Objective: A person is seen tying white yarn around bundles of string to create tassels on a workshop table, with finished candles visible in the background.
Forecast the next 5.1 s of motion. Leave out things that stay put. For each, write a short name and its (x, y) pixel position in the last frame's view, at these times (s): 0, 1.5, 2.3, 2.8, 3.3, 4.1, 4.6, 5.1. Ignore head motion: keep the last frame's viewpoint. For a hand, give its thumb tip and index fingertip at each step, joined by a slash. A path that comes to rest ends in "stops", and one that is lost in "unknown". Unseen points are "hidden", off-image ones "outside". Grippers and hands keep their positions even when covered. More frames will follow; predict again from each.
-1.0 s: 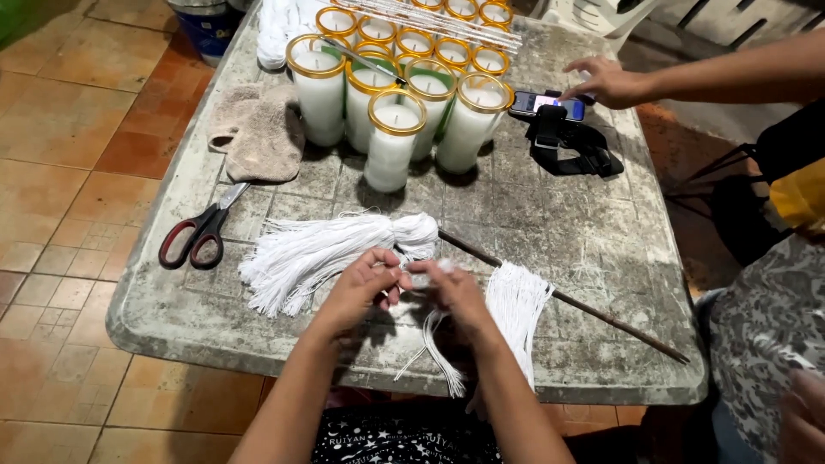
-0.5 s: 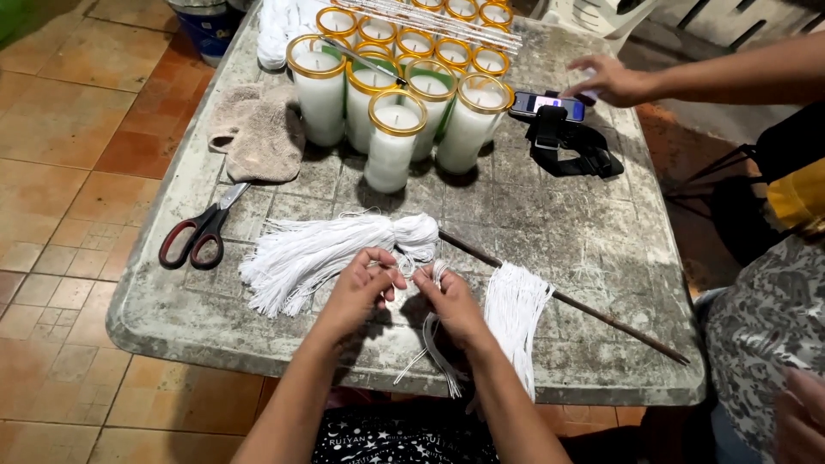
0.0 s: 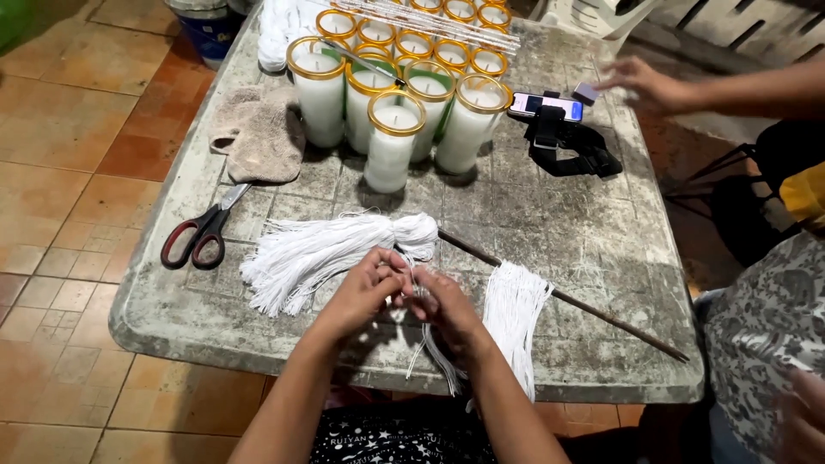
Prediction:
small bunch of white strings: (423, 322) (425, 318) (429, 303) (423, 322) (418, 323) (418, 314) (410, 297) (413, 302)
left hand: (404, 290)/(403, 273) (428, 295)/(424, 288) (386, 324)/(371, 320) (431, 303)/(439, 291) (420, 302)/(419, 277) (426, 299)/(436, 286) (362, 331)/(358, 356) (425, 287)/(429, 279)
right hand: (414, 270)/(395, 278) (438, 255)/(410, 257) (477, 247)/(450, 239) (434, 278)/(411, 298) (425, 313)/(407, 300) (425, 263)/(419, 266) (470, 251)/(461, 249) (431, 276)/(415, 275)

